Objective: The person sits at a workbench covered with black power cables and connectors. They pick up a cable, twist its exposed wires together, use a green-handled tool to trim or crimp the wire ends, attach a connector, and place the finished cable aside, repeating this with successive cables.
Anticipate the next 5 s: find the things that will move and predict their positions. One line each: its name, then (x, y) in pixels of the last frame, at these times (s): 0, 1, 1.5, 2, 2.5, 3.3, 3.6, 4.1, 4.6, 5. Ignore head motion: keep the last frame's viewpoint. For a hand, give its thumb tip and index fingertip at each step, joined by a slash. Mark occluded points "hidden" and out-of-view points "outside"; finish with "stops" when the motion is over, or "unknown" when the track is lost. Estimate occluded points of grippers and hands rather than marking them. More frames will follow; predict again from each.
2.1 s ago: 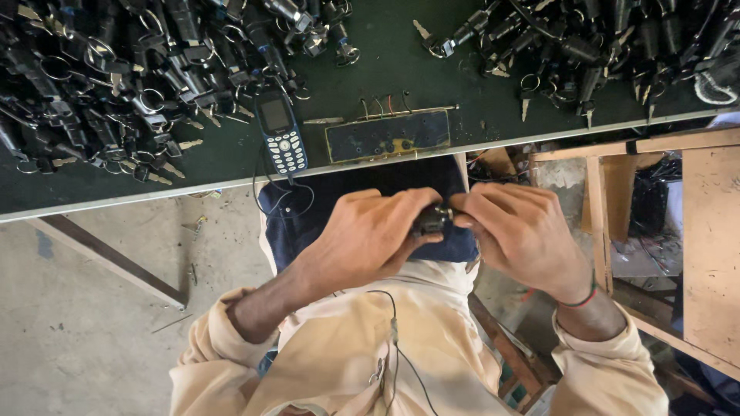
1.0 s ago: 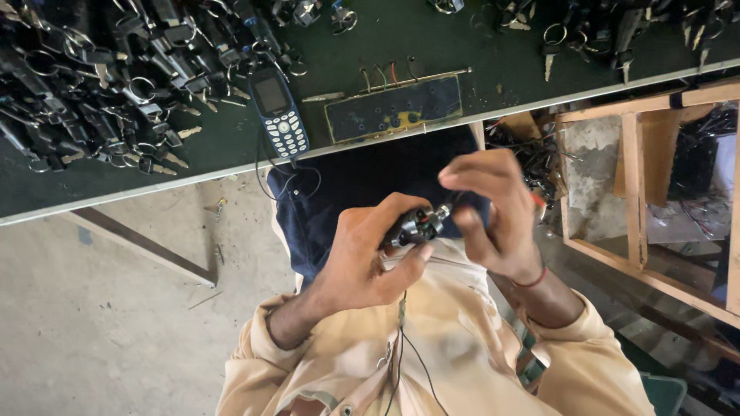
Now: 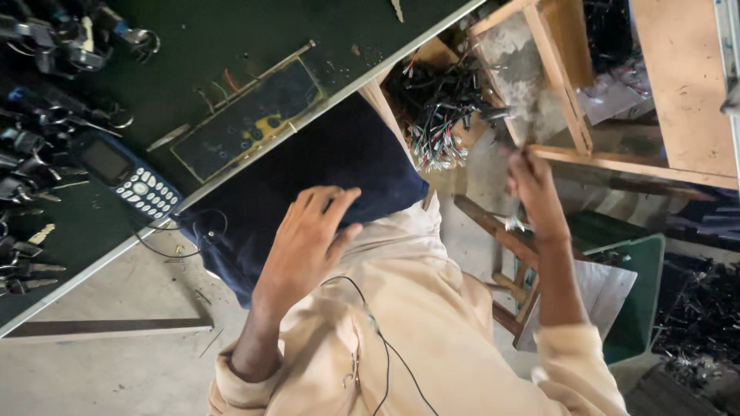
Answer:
black ignition switch with cable, keys and white connector: hidden hidden hidden (455, 54) (323, 176) (283, 186) (296, 182) (258, 194) (292, 196) (300, 202)
left hand: (358, 231)/(355, 193) (355, 229)/(356, 208) (341, 246)/(347, 226) (297, 236)/(269, 198) (323, 200)/(333, 191) (281, 191)/(286, 180) (293, 190)/(301, 183) (236, 200)/(251, 191) (296, 188)/(292, 174) (315, 194)/(311, 188)
right hand: (511, 151)/(500, 146) outside unknown

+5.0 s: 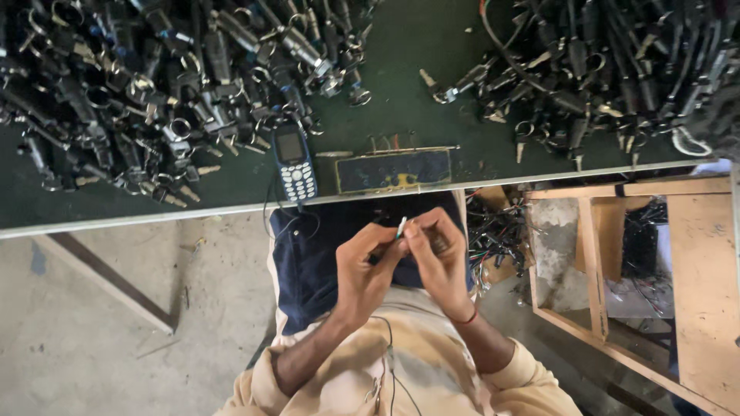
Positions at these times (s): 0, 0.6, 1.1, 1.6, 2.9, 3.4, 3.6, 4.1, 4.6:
black ignition switch with cable, keys and white connector: (391, 243) (386, 248) (387, 256) (389, 261) (400, 246) (408, 253) (387, 254) (404, 242) (403, 239)
left hand: (404, 242)/(403, 236) (398, 246)/(401, 239) (397, 256)/(401, 249) (401, 261)/(398, 257) (405, 247)/(410, 244) (410, 258)/(411, 248) (391, 229)/(393, 229) (406, 213)/(406, 212) (406, 210)/(406, 207)
right hand: (411, 229)/(412, 232) (407, 237)/(408, 245) (407, 240)/(412, 247) (404, 243)/(407, 250) (427, 244)/(414, 224) (432, 233)/(425, 227) (429, 238)/(421, 216) (432, 209)/(424, 213) (424, 215)/(417, 221)

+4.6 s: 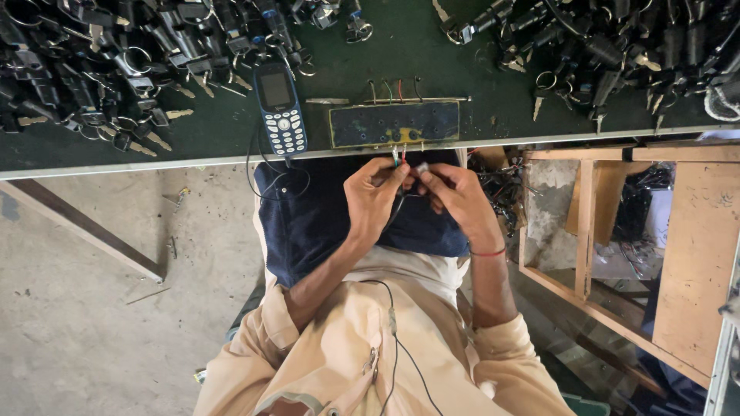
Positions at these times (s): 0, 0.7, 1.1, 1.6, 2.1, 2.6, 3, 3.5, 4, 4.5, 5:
black ignition switch with cable, keys and white connector: (400, 199) (402, 198) (397, 200) (394, 201) (391, 212) (389, 210) (393, 200) (414, 231) (439, 228) (438, 225) (429, 217)
left hand: (405, 168)/(405, 164) (404, 168)/(405, 166) (394, 166)/(390, 161) (394, 155)/(388, 167) (380, 162)/(373, 170) (383, 156)/(377, 165) (387, 150)/(392, 162) (435, 253)/(446, 235) (465, 246)/(455, 229) (458, 240)/(461, 212) (442, 231)/(445, 203)
right hand: (424, 174)/(416, 180) (423, 151)/(410, 159) (408, 158)/(401, 163) (408, 157)/(403, 160) (403, 159)/(398, 162) (407, 166)/(397, 164) (363, 187)/(358, 179) (466, 250)/(457, 243) (484, 239)/(483, 229) (595, 189)/(582, 169) (479, 186)/(482, 177)

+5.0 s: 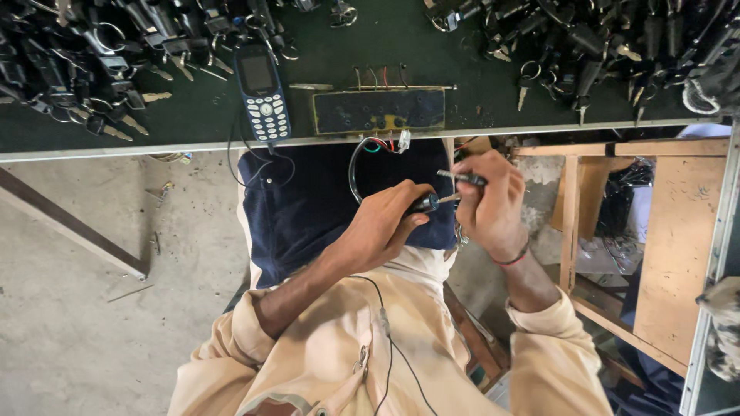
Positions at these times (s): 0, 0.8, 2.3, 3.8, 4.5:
black ignition switch with cable, keys and white connector: (414, 206) (518, 344) hidden hidden hidden
black ignition switch with cable, keys and red and green wires: (576, 34) (576, 34) (405, 154) (371, 205) (372, 216)
left hand: (427, 220)/(430, 192) (445, 349)/(491, 335) (389, 147)/(397, 112) (365, 173)/(382, 186) (373, 160)/(380, 171)
right hand: (464, 174)/(467, 165) (631, 181)/(604, 168) (431, 180)/(428, 158) (412, 168)/(401, 157) (400, 154)/(387, 148)

